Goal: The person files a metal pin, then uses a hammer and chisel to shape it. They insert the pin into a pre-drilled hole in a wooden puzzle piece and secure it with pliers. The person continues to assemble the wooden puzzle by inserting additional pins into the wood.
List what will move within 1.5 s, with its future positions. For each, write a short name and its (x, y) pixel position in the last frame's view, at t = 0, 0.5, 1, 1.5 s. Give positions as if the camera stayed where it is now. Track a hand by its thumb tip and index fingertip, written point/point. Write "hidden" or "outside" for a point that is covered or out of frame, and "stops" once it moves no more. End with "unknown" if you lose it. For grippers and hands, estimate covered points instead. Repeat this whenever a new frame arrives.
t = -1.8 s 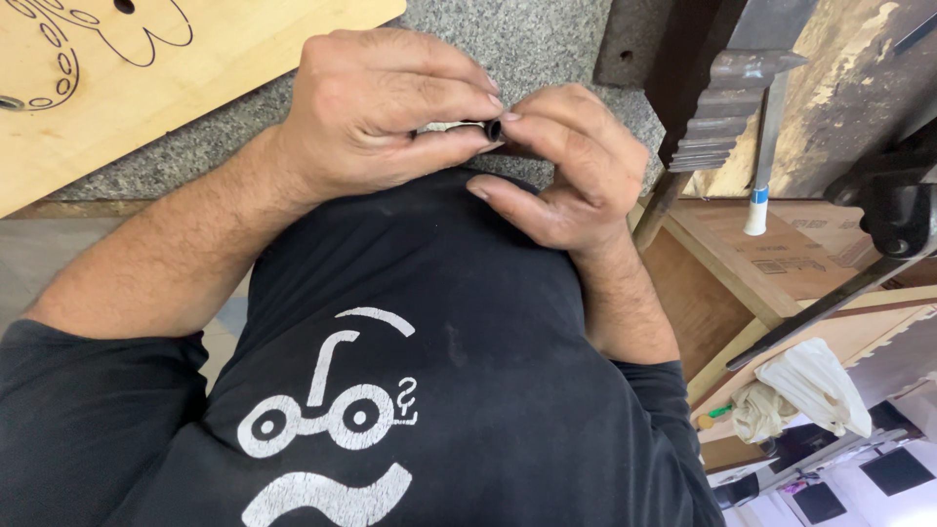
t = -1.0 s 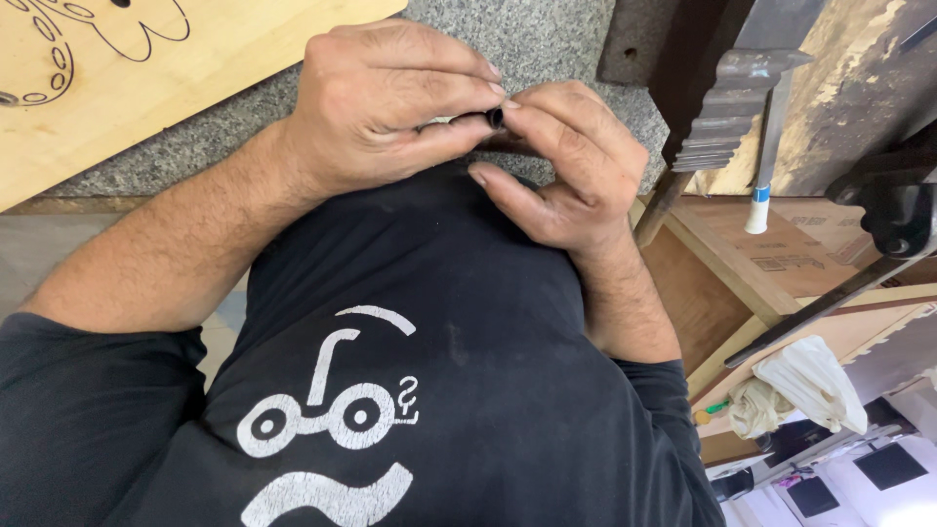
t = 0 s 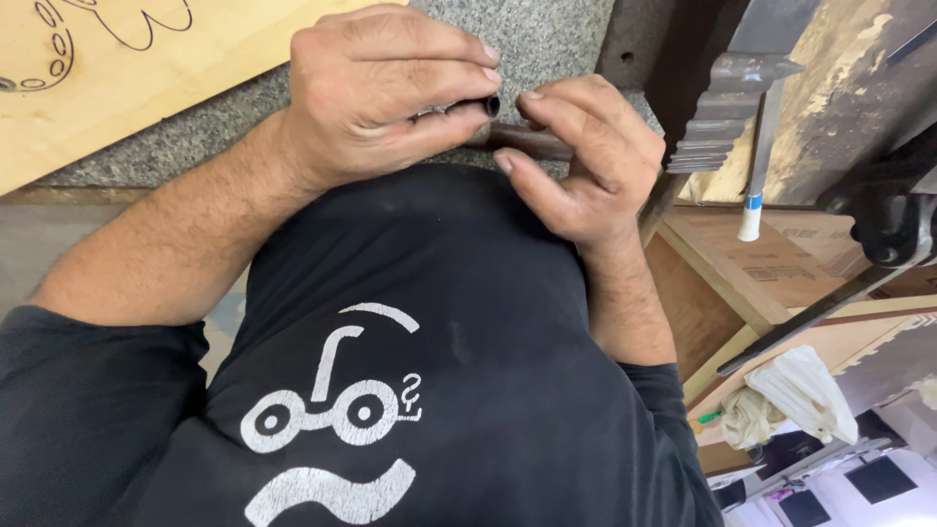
small hollow metal pin: (490, 105) (507, 99) (528, 86) hidden
left hand: (479, 105)/(478, 82) (494, 100)/(492, 79) (512, 96)/(515, 70) (512, 77)/(511, 56)
right hand: (499, 151)/(531, 103) (516, 141)/(541, 96) (526, 104)/(545, 67) (524, 64)/(533, 51)

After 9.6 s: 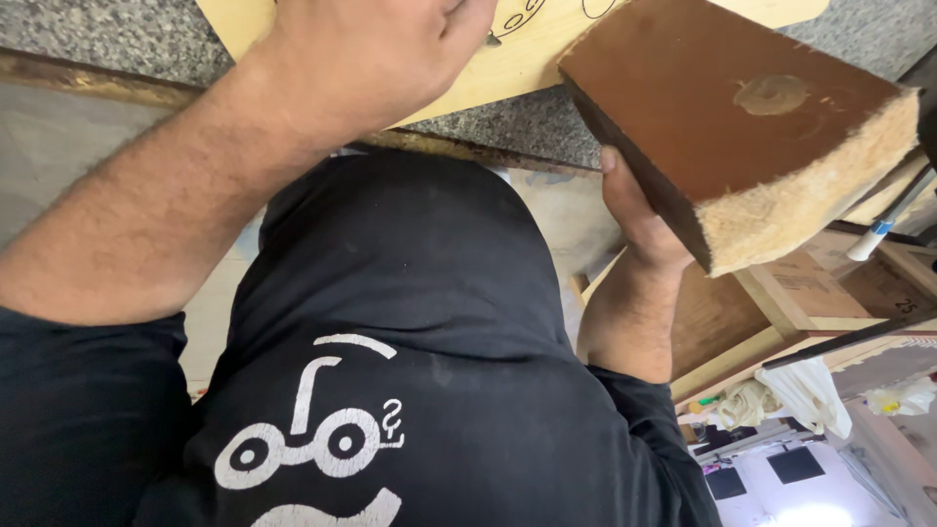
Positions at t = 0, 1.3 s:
left hand: (462, 1)/(453, 9) outside
right hand: (613, 145)/(651, 124) (605, 144)/(628, 121)

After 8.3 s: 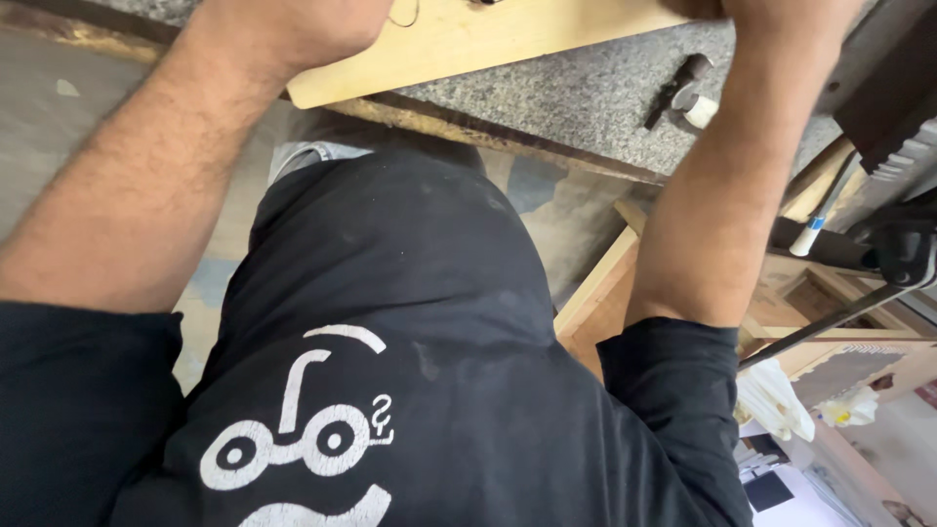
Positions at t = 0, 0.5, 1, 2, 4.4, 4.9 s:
hammer with white-taped handle: (703, 113) (684, 130) (601, 132) (550, 163) (512, 165) (595, 185)

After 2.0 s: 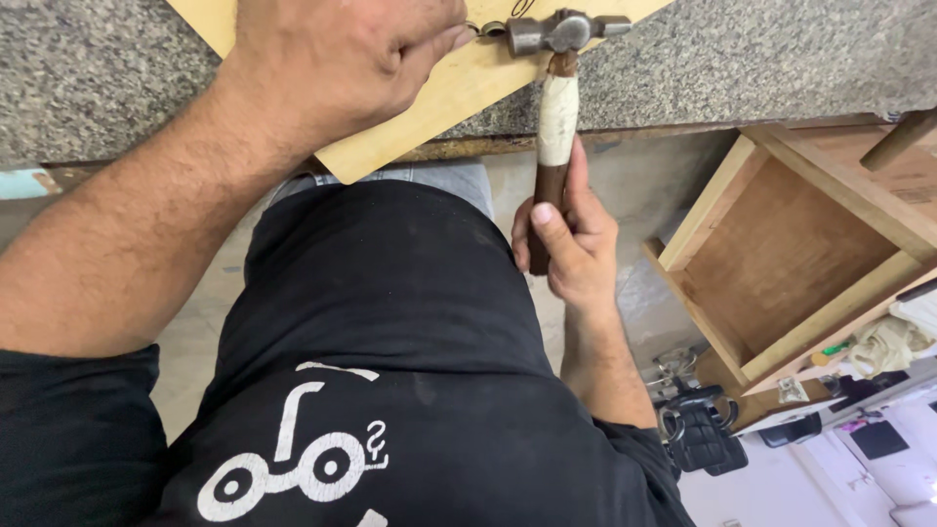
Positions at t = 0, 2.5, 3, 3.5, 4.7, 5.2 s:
hammer with white-taped handle: (556, 129) (499, 152) (602, 151) (568, 142) (795, 69) (790, 114)
right hand: (554, 201)/(589, 130) (517, 211)/(528, 166) (579, 219)/(599, 152) (566, 206)/(571, 142) (760, 80)/(828, 51) unknown

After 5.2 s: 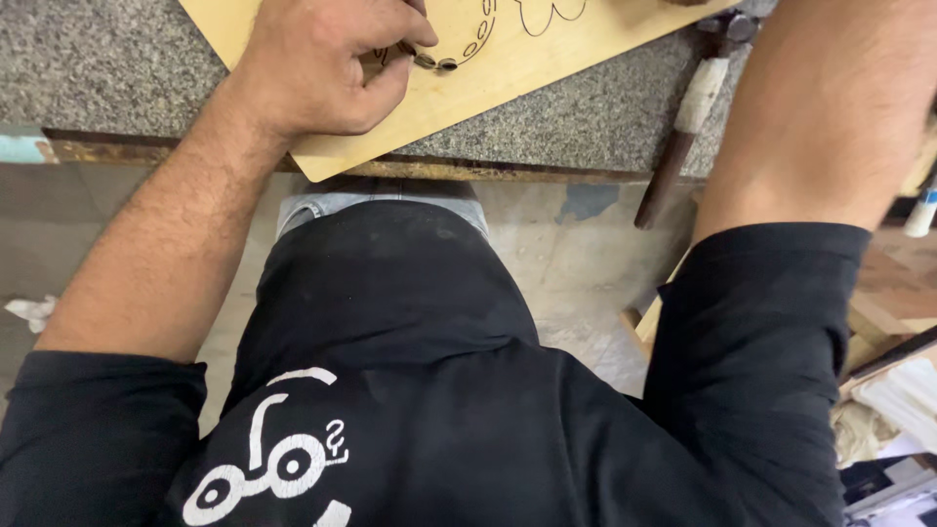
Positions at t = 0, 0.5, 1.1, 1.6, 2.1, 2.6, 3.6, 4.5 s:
teal-handled pliers: hidden (775, 80) (632, 94) (633, 96) (614, 115) (645, 122) (632, 79) (637, 135)
left hand: (393, 60)/(413, 43) (419, 57)/(437, 49) (467, 52)/(493, 37) (481, 64)/(514, 48) (482, 71)/(514, 55) (497, 78)/(511, 55) (502, 75)/(512, 63) (490, 88)/(512, 53)

